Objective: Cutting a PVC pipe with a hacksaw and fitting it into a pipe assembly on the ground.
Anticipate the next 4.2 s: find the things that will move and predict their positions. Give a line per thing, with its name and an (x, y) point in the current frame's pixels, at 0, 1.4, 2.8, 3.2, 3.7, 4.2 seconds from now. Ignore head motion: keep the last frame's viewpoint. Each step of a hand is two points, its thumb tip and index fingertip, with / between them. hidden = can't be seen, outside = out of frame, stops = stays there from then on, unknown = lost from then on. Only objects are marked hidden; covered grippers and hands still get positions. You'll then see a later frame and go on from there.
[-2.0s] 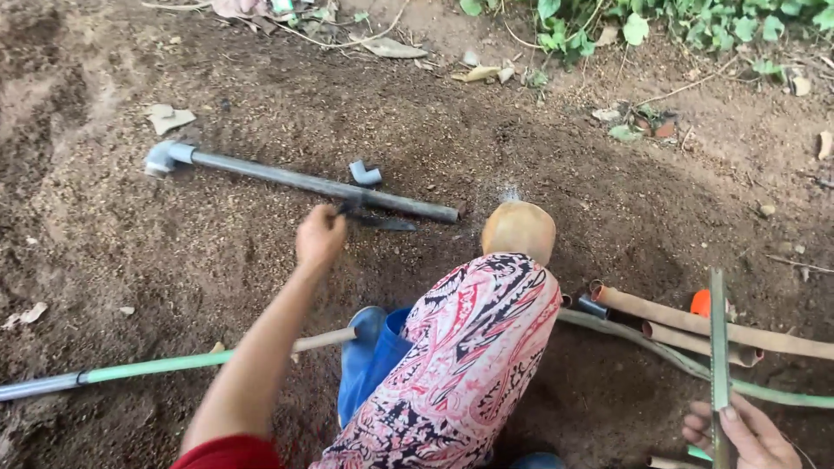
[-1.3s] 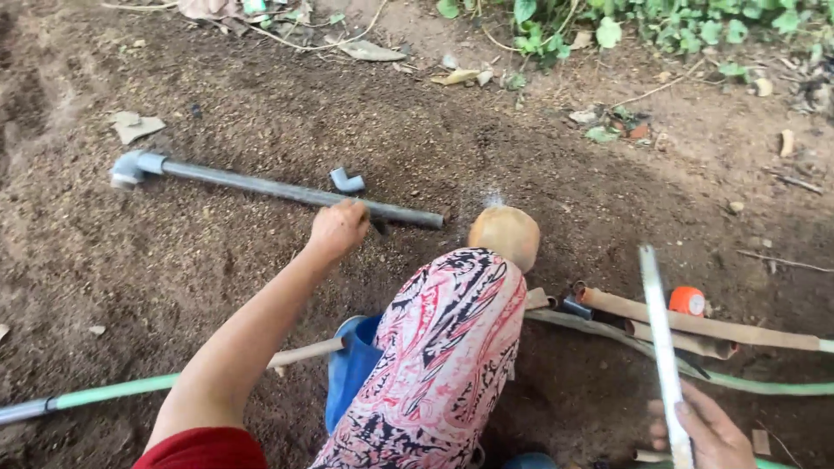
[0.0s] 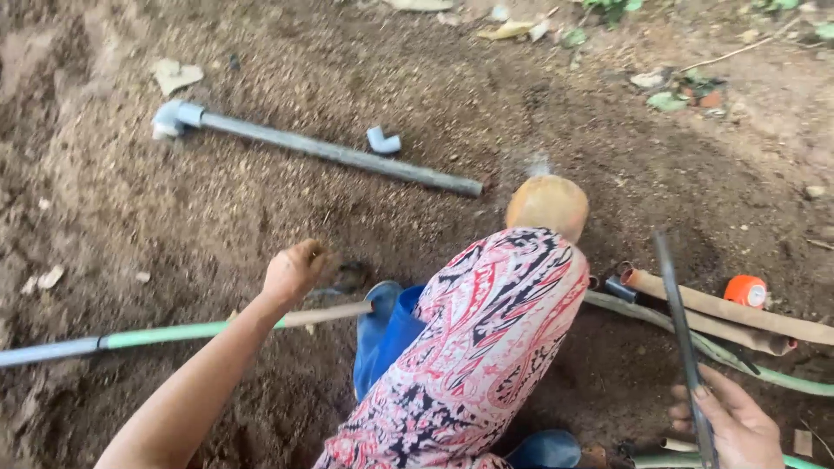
grey PVC pipe with elbow: (319, 149) (511, 200) (535, 203) (514, 195) (518, 199) (508, 199)
hacksaw blade: (684, 347) (711, 404) (621, 370) (602, 314) stops
black rubber strip: (341, 279) (389, 305) hidden hidden hidden hidden
left hand: (334, 259)/(323, 265) (518, 215)/(528, 200) (607, 234)/(585, 239) stops
right hand: (701, 394)/(702, 376) (713, 468)/(711, 437) (622, 396)/(634, 376) (597, 355)/(599, 333) (589, 366)/(592, 346) (583, 359)/(590, 340)

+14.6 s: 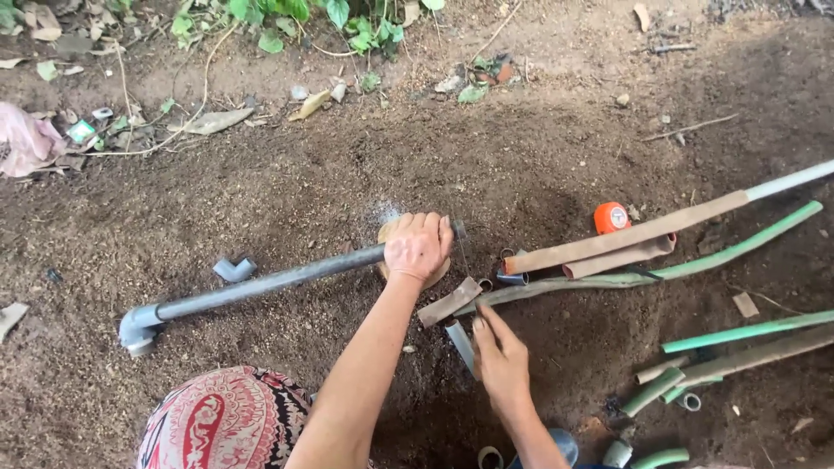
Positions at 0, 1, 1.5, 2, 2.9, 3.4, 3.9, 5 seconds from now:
right hand: (478, 324)/(479, 302) (479, 323)/(480, 305) (478, 324)/(477, 303) (477, 341)/(481, 318) (474, 324)/(475, 304) (474, 324)/(472, 304) (478, 336)/(478, 316) (473, 337)/(474, 313)

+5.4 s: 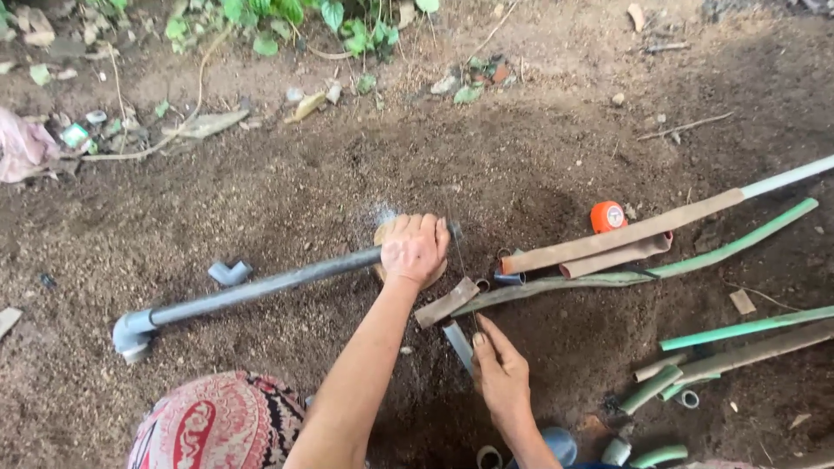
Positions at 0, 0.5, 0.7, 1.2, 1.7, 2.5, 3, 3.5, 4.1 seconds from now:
hacksaw blade: (469, 293) (467, 285) (468, 292) (469, 299) (466, 285) (466, 280) (464, 276) (470, 289) (461, 266)
right hand: (477, 338)/(478, 316) (476, 327)/(475, 308) (476, 333)/(476, 311) (477, 343)/(477, 322) (474, 330)/(474, 308) (472, 324)/(476, 301) (473, 319)/(477, 294) (475, 330)/(476, 307) (471, 316)/(472, 289)

